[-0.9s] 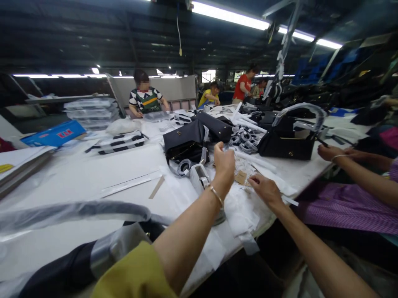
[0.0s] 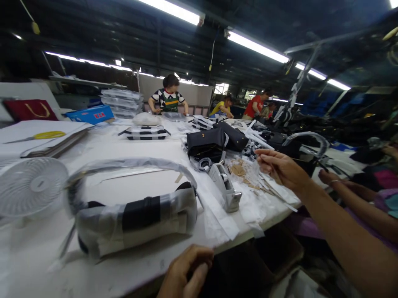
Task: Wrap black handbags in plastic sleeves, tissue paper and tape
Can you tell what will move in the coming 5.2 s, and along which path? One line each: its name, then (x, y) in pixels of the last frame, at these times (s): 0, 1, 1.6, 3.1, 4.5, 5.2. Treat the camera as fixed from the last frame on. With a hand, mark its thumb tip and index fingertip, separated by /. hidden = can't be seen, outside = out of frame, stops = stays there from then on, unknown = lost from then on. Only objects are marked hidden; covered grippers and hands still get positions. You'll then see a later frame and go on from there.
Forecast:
brown paper hang tag with string: (274, 173) outside outside outside outside (75, 261)
right hand: (259, 158)/(255, 153) (176, 253)/(175, 233) outside/(153, 274) (165, 289)/(157, 277) outside (50, 231)/(74, 212)

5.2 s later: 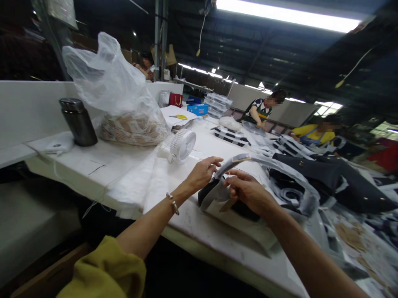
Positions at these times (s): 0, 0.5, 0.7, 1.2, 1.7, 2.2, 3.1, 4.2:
brown paper hang tag with string: (229, 203) (239, 197) (243, 204) (220, 205) (227, 195) (218, 181) (216, 180) (215, 179)
left hand: (214, 167)/(225, 162) (216, 167)/(219, 170) (215, 170)/(217, 175) (214, 165)/(215, 172) (213, 159)/(208, 167) (210, 170)/(207, 176) (211, 175)/(212, 176) (215, 175)/(217, 172)
right hand: (225, 178)/(224, 174) (225, 179)/(222, 174) (226, 190)/(222, 177) (225, 198)/(225, 196) (229, 189)/(231, 193) (218, 180)/(228, 184) (217, 182)/(216, 184) (218, 179)/(216, 181)

